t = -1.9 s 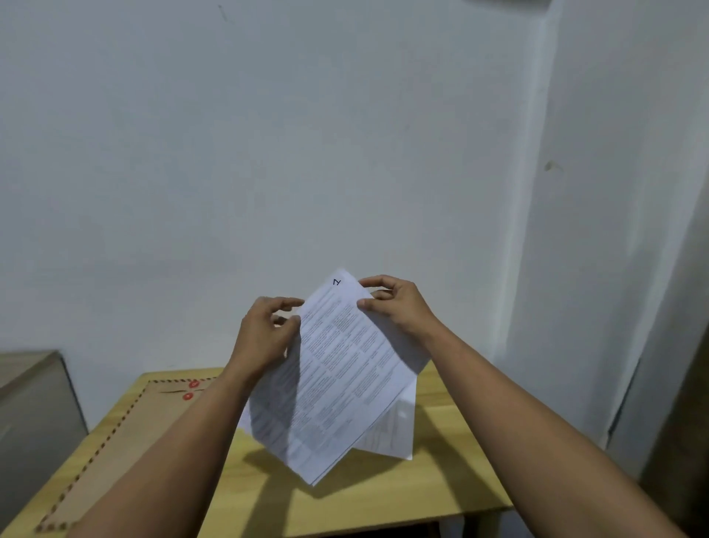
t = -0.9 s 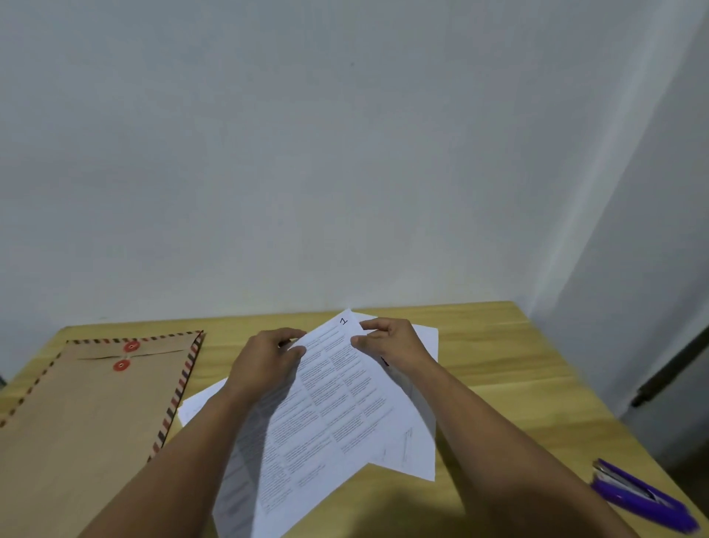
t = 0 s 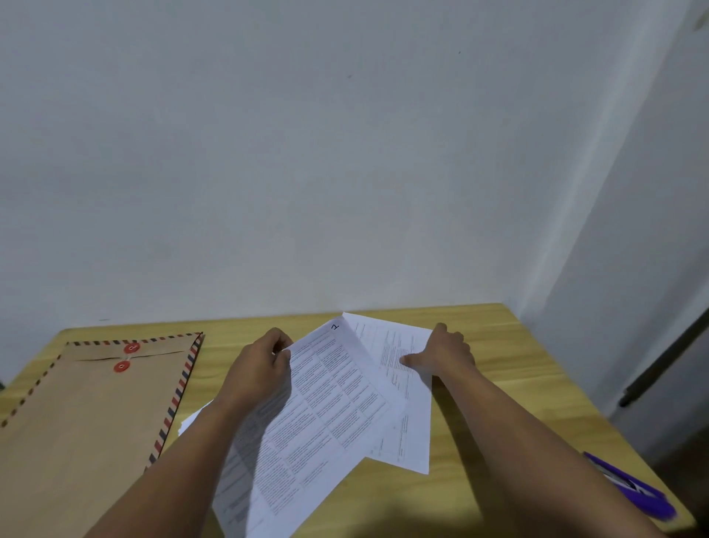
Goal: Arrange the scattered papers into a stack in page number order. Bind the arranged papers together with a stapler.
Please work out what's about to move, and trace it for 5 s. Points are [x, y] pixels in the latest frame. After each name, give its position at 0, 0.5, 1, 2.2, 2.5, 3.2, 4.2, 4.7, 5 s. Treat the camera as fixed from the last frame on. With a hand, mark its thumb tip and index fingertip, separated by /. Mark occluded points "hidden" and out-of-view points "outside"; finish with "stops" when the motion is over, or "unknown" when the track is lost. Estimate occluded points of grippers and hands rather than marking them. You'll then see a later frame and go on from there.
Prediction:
stack of printed papers: [301, 430] [304, 428] [309, 391] [310, 414] [307, 429] [337, 447] [347, 463] [343, 441] [340, 439]
single printed sheet: [397, 383] [402, 376] [405, 312] hidden hidden hidden hidden hidden hidden
purple stapler: [631, 488] [631, 488] [631, 488] [631, 488] [631, 488] [631, 488] [591, 470] [461, 365] [439, 370]
left hand: [286, 352]/[290, 355] [286, 354]/[299, 349] [266, 304]/[273, 317] [282, 314]/[284, 326] [289, 319]/[292, 323] [324, 368]/[333, 363] [339, 401]/[341, 389] [348, 376]/[348, 371] [350, 376]/[352, 365]
right hand: [400, 362]/[438, 339] [419, 344]/[416, 330] [422, 305]/[398, 303] [405, 319]/[399, 322] [395, 326]/[389, 322] [402, 369]/[381, 340] [584, 489]/[585, 459] [441, 365]/[458, 380] [419, 375]/[431, 382]

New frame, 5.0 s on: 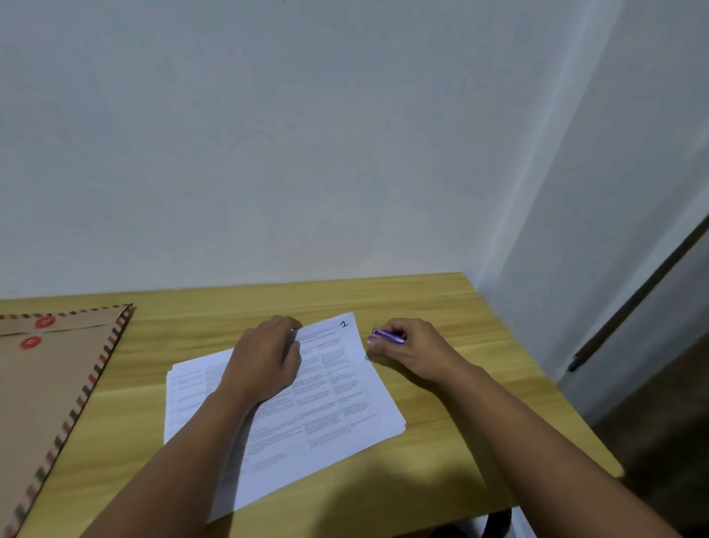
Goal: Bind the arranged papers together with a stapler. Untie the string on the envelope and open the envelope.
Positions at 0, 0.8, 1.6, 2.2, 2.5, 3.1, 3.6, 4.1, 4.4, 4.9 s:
stack of printed papers: [282, 410] [287, 411] [286, 415] [286, 411] [286, 414] [288, 416] [330, 410] [327, 395] stops
purple stapler: [390, 337] [372, 330] [378, 335] [374, 339] [363, 338] [357, 333] [465, 364] stops
brown string-tie envelope: [39, 405] [39, 405] [39, 405] [39, 405] [39, 405] [39, 405] [39, 405] [39, 405] [32, 423] [55, 463]
left hand: [295, 346]/[298, 334] [298, 347]/[304, 336] [301, 348]/[313, 330] [301, 350]/[313, 332] [302, 351]/[314, 333] [301, 350]/[312, 333] [332, 346]/[337, 322] outside outside outside
right hand: [367, 342]/[381, 349] [347, 337]/[359, 338] [349, 329]/[366, 347] [351, 332]/[373, 347] [351, 335]/[373, 343] [332, 333]/[364, 337] [402, 337]/[429, 322] [134, 369]/[155, 339] [4, 462]/[50, 398] [31, 523]/[90, 475]

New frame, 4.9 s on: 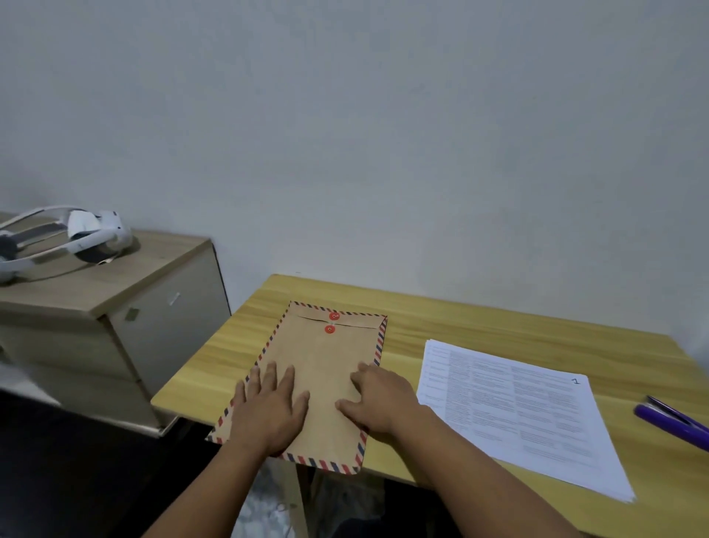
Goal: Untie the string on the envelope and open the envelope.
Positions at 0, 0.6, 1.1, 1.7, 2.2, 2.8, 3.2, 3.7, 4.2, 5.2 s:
left hand: [306, 387]/[289, 361] [313, 324]/[310, 308] [311, 326]/[311, 311] [309, 334]/[309, 318] stops
right hand: [337, 401]/[354, 390] [344, 318]/[341, 313] [342, 308]/[336, 311] [331, 316]/[336, 316] [344, 325]/[348, 327] [327, 301]/[326, 305] [341, 275]/[338, 277] [334, 330]/[337, 334] [339, 285]/[339, 289] [338, 283]/[337, 288]

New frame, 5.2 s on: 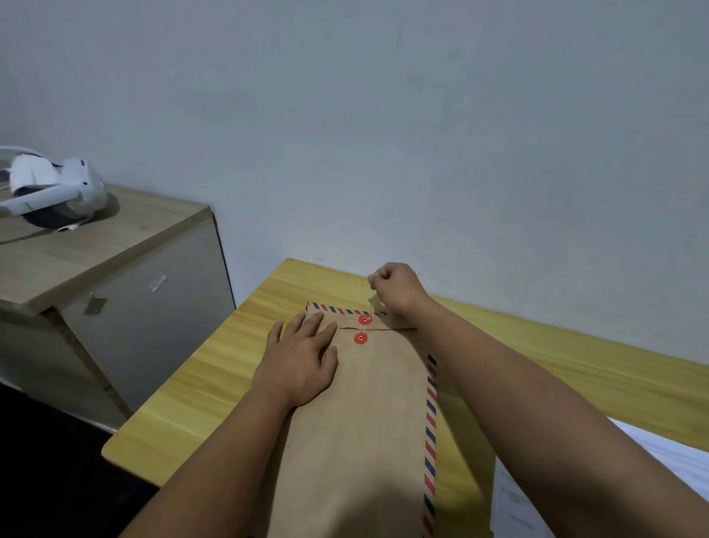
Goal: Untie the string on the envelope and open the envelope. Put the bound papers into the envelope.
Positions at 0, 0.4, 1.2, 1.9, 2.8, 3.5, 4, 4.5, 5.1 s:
brown string-tie envelope: [352, 422] [352, 422] [352, 422] [354, 410] [344, 439] [360, 454] [350, 444] [363, 426] [339, 386]
left hand: [332, 346]/[334, 321] [333, 345]/[334, 320] [333, 346]/[335, 319] [338, 348]/[342, 308] [487, 460]/[433, 382] [491, 477]/[449, 400] [490, 529]/[459, 404] [455, 463]/[467, 419] [442, 432]/[426, 377]
right hand: [377, 276]/[375, 284] [374, 317]/[375, 315] [398, 341]/[402, 346] [376, 325]/[378, 309] [488, 427]/[469, 426] [499, 436]/[476, 416] [497, 430]/[483, 409] [496, 446]/[485, 416] [636, 449]/[646, 420]

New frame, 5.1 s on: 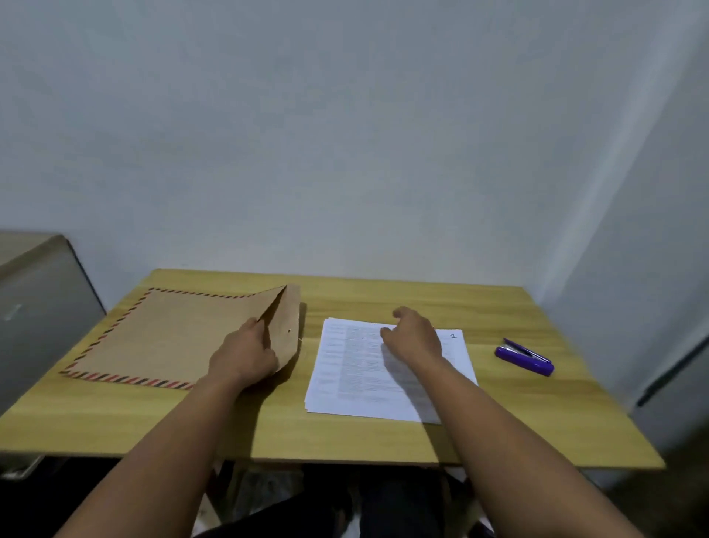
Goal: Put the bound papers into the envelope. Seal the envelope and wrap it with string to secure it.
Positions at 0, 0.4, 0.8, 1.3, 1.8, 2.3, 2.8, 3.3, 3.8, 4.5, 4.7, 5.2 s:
stack of printed papers: [382, 372] [386, 372] [379, 371] [404, 290] [352, 327] [338, 320] [328, 323] hidden hidden hidden hidden hidden
brown string-tie envelope: [183, 336] [153, 347] [148, 346] [173, 341] [171, 340] [219, 335] [221, 339] [226, 333] [224, 352] [324, 340] [325, 348] [316, 352]
left hand: [273, 355]/[264, 325] [251, 349]/[238, 326] [247, 345]/[236, 326] [275, 365]/[248, 316] [263, 378]/[259, 317] [315, 354]/[309, 306] [327, 347]/[317, 309] [306, 339]/[307, 297] [330, 328]/[318, 287] [299, 339]/[270, 286] [296, 335]/[269, 289] [294, 337]/[303, 309]
right hand: [384, 331]/[396, 315] [413, 379]/[474, 353] [433, 375]/[453, 368] [472, 268]/[464, 235] [421, 308]/[413, 280] [376, 302]/[377, 272] [347, 328]/[335, 310] [317, 329]/[303, 330] [334, 342]/[325, 339] [332, 286]/[327, 292] [337, 302]/[335, 303] [357, 311]/[355, 317]

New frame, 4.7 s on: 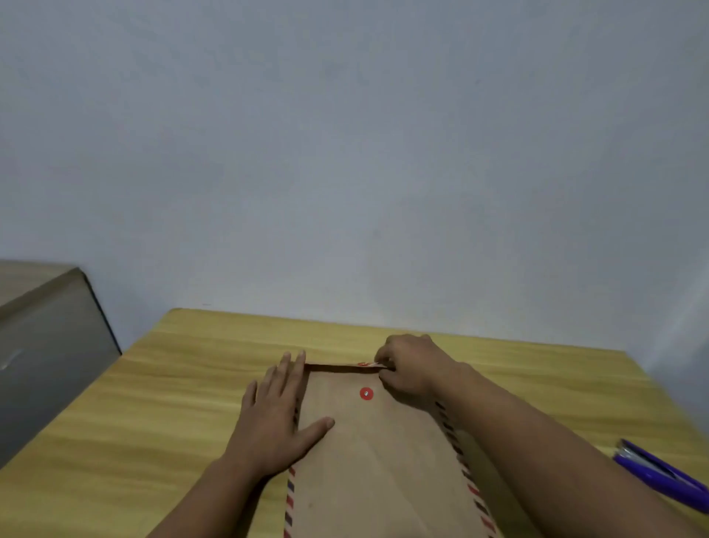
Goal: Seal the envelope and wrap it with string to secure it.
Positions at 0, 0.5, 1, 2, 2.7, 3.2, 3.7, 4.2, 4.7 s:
brown string-tie envelope: [374, 460] [361, 461] [355, 485] stops
left hand: [332, 416]/[299, 350] [328, 417]/[340, 375] stops
right hand: [384, 367]/[380, 366] [408, 380]/[406, 386] [388, 384]/[392, 384] [417, 322]/[424, 333] [400, 411]/[393, 408] [397, 409]/[390, 420] [358, 405]/[359, 414] [341, 359]/[337, 364] [349, 323]/[347, 335]

